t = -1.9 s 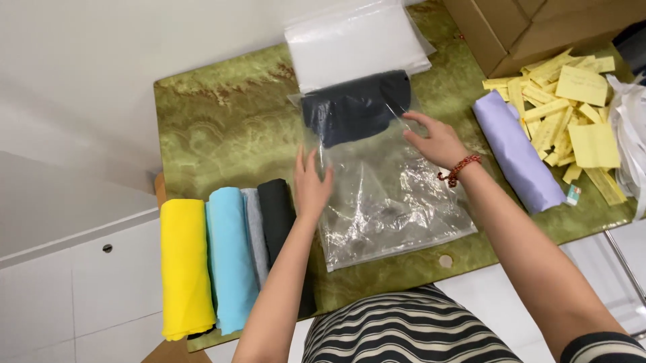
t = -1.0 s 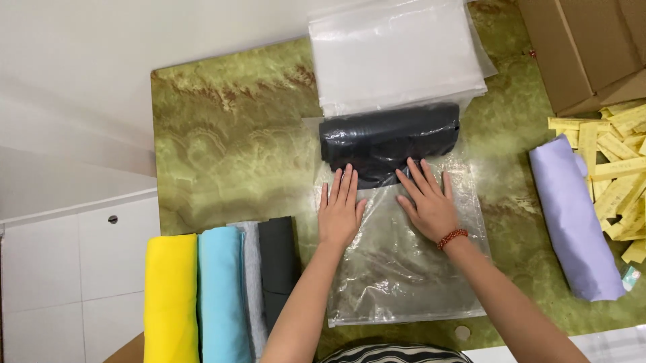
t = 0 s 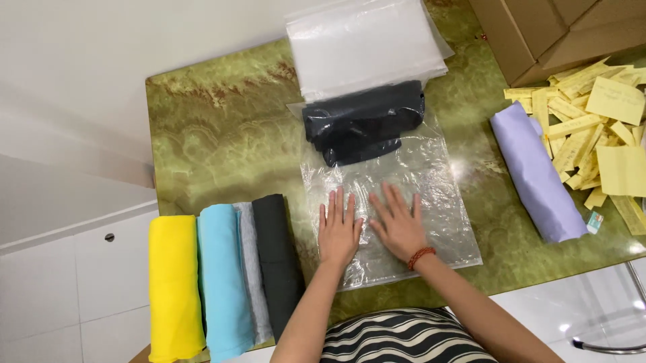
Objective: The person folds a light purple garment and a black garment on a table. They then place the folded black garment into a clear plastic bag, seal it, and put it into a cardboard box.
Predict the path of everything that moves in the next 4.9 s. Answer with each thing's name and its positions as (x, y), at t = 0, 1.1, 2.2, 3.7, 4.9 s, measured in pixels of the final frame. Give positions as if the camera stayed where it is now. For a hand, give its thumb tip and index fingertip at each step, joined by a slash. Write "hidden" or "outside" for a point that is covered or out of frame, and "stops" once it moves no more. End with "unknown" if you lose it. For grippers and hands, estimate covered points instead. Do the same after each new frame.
clear plastic bag with black garment: (382, 176) (382, 190) (374, 206) (373, 182) (375, 115)
left hand: (364, 219)/(353, 195) (326, 261)/(326, 253) (336, 252)/(336, 253) (303, 197)/(293, 185) (282, 92)/(283, 101)
right hand: (366, 218)/(369, 192) (346, 312)/(346, 279) (340, 251)/(346, 250) (441, 182)/(443, 175) (465, 64)/(460, 77)

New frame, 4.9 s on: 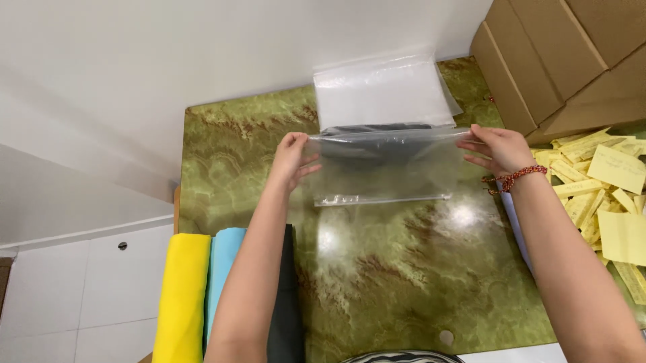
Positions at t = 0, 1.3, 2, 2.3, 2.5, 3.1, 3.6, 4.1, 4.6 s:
clear plastic bag with black garment: (386, 163) (391, 225) (401, 244) (402, 249) (400, 250) (406, 253) (416, 248) stops
left hand: (306, 135)/(306, 142) (325, 265)/(325, 268) (328, 284)/(325, 288) (328, 284)/(324, 287) (327, 283)/(324, 280) (334, 258)/(327, 244) (423, 201)/(422, 184) outside unknown
right hand: (471, 126)/(466, 136) (467, 262)/(471, 265) (474, 290)/(482, 290) (474, 292)/(482, 287) (469, 278)/(480, 272) (474, 255)/(488, 244) outside outside unknown

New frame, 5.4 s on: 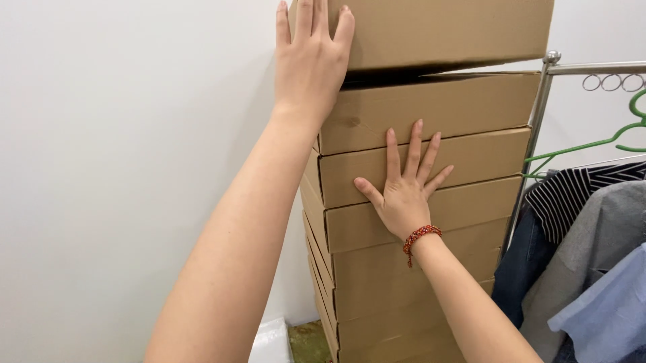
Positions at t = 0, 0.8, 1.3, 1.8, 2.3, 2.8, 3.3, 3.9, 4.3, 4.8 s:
brown cardboard box: (424, 30) (277, 98) (5, 272) (199, 358) outside outside outside outside outside outside
left hand: (325, 50)/(340, 11) (200, 129)/(171, 101) (9, 313)/outside outside outside outside (53, 336)/(82, 304) outside outside outside
right hand: (355, 178)/(390, 130) (360, 224)/(395, 181) (255, 323)/(248, 300) outside outside outside outside outside outside outside

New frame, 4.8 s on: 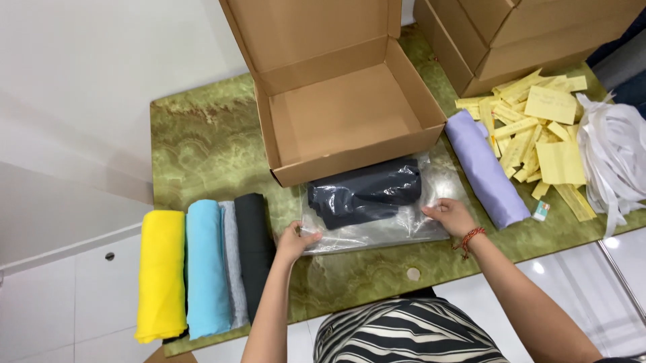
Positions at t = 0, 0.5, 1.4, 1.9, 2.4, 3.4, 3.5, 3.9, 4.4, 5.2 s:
clear plastic bag with black garment: (373, 204) (377, 226) (369, 174) (346, 114) (338, 110) (342, 132) (342, 132) (342, 132) hidden hidden
brown cardboard box: (341, 99) (341, 99) (341, 99) (341, 99) (341, 99) (347, 98) (349, 96) (360, 129) stops
left hand: (323, 238)/(307, 227) (323, 229)/(307, 223) (305, 179)/(289, 162) (302, 113)/(284, 112) (283, 121)/(277, 103) (275, 161)/(267, 153) (272, 160)/(263, 151) (248, 164)/(254, 155) (256, 176)/(262, 168) (265, 191)/(274, 205)
right hand: (424, 212)/(431, 212) (434, 204)/(439, 205) (426, 139)/(431, 122) (373, 67)/(393, 64) (392, 27)/(392, 18) (429, 36)/(428, 20) (441, 49)/(439, 35) (469, 119)/(462, 126) (465, 146)/(452, 161) (483, 177)/(476, 168)

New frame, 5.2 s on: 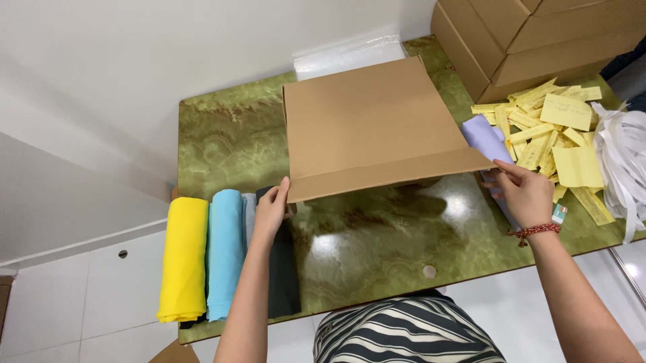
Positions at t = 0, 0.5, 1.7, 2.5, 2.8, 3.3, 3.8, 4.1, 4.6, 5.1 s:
brown cardboard box: (373, 133) (372, 139) (368, 119) (390, 100) (385, 112) (375, 118) (368, 110) (368, 112) (370, 113) (376, 114)
left hand: (287, 180)/(294, 195) (299, 198)/(292, 204) (265, 140)/(275, 132) (238, 122)/(265, 120) (247, 123)/(258, 120) (248, 120)/(254, 119) (225, 81)/(229, 68) (226, 87)/(228, 69) (232, 88)/(226, 68) (229, 93)/(239, 75)
right hand: (497, 175)/(491, 167) (466, 201)/(475, 202) (461, 107)/(456, 105) (535, 31)/(515, 24) (532, 49)/(508, 45) (534, 67)/(504, 58) (551, 30)/(501, 19) (559, 15)/(496, 12) (530, 15)/(498, 7) (533, 25)/(510, 12)

